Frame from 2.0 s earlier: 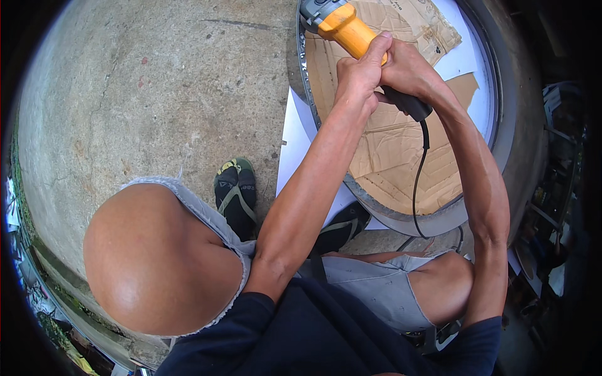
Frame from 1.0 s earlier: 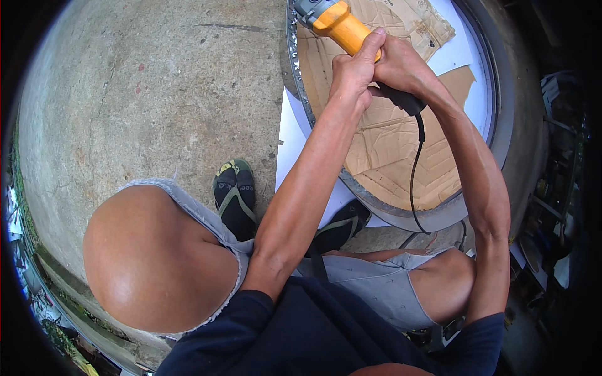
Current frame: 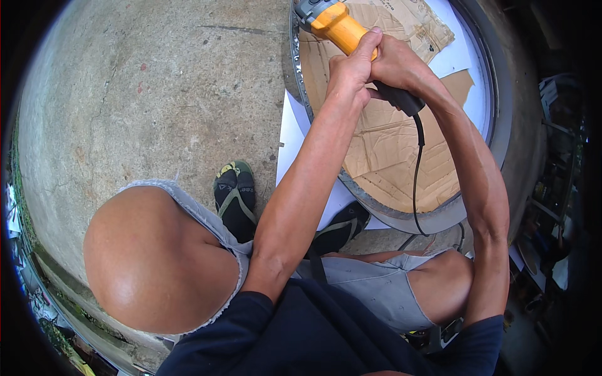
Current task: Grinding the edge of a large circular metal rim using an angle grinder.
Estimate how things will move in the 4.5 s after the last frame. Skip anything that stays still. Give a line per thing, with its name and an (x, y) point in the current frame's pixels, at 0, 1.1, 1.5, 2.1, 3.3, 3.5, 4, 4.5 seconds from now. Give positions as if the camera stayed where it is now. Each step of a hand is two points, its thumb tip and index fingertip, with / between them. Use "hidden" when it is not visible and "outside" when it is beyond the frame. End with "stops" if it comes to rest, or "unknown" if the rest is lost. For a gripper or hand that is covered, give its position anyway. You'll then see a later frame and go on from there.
right hand: (364, 73)/(369, 54) (361, 64)/(369, 48) (364, 66)/(370, 51) (364, 65)/(369, 53) (360, 66)/(366, 53) stops

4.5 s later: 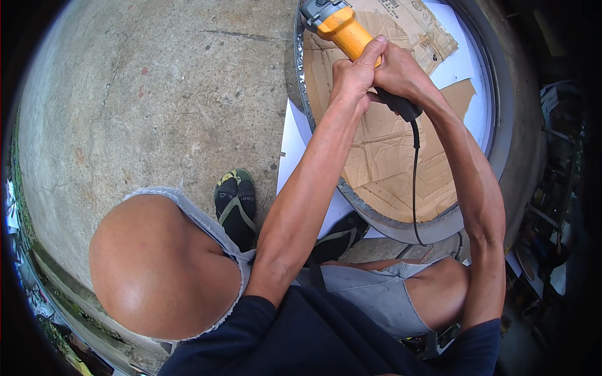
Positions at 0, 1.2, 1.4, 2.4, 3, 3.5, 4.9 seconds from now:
yellow corded angle grinder: (355, 41) (354, 39) (357, 39) (369, 49) (359, 23) (356, 24) (354, 31)
left hand: (382, 40)/(377, 56) (384, 38)/(375, 56) (384, 37)/(378, 56) (398, 49)/(390, 68) (387, 22)/(379, 37) (382, 22)/(376, 37) (384, 30)/(379, 46)
right hand: (363, 73)/(371, 57) (365, 75)/(372, 60) (366, 75)/(373, 60) (376, 82)/(385, 77) (366, 53)/(375, 46) (362, 51)/(371, 44) (364, 63)/(371, 50)

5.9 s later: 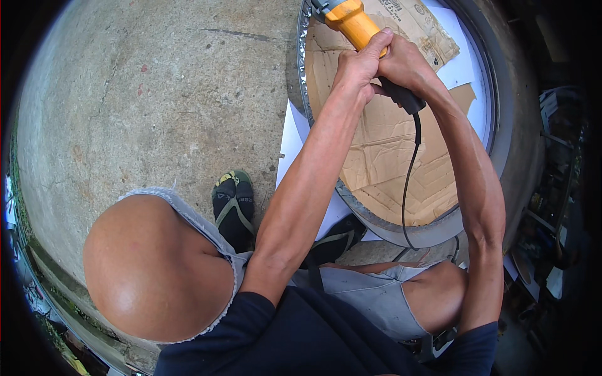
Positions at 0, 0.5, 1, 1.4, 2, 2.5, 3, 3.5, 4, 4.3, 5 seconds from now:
yellow corded angle grinder: (361, 32) (363, 45) (343, 39) (349, 42) (360, 52) (358, 51) (344, 51) (362, 54) (358, 51) stops
left hand: (389, 34)/(384, 50) (390, 44)/(383, 59) (384, 40)/(378, 56) (387, 44)/(381, 58) (388, 51)/(384, 67) (387, 51)/(383, 67) (383, 52)/(379, 68) (388, 51)/(382, 68) (388, 50)/(383, 67) (385, 50)/(379, 68) (384, 53)/(376, 70)
right hand: (370, 64)/(379, 53) (370, 79)/(378, 66) (364, 76)/(373, 60) (366, 79)/(374, 62) (369, 85)/(378, 68) (369, 87)/(378, 71) (366, 88)/(375, 73) (370, 89)/(379, 73) (370, 89)/(378, 72) (366, 88)/(375, 73) (364, 89)/(375, 76)

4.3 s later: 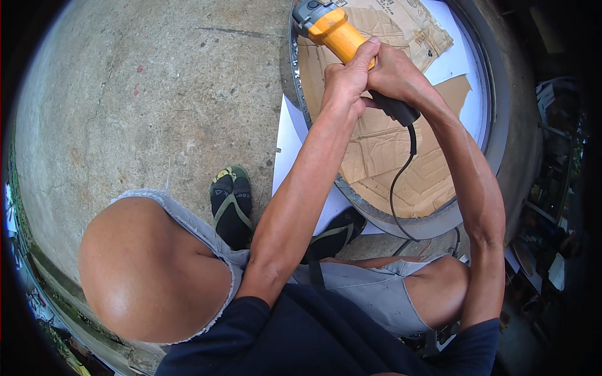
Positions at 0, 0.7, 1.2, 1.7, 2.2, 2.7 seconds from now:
yellow corded angle grinder: (347, 43) (347, 46) (349, 45) (402, 62) (485, 125) (498, 166)
left hand: (378, 41)/(373, 59) (376, 44)/(370, 62) (377, 42)/(372, 61) (433, 74)/(418, 82) (499, 150)/(484, 144) (500, 197)/(490, 175)
right hand: (360, 79)/(369, 65) (358, 80)/(369, 67) (359, 77)/(370, 62) (403, 101)/(410, 80) (470, 159)/(470, 125) (471, 188)/(480, 156)

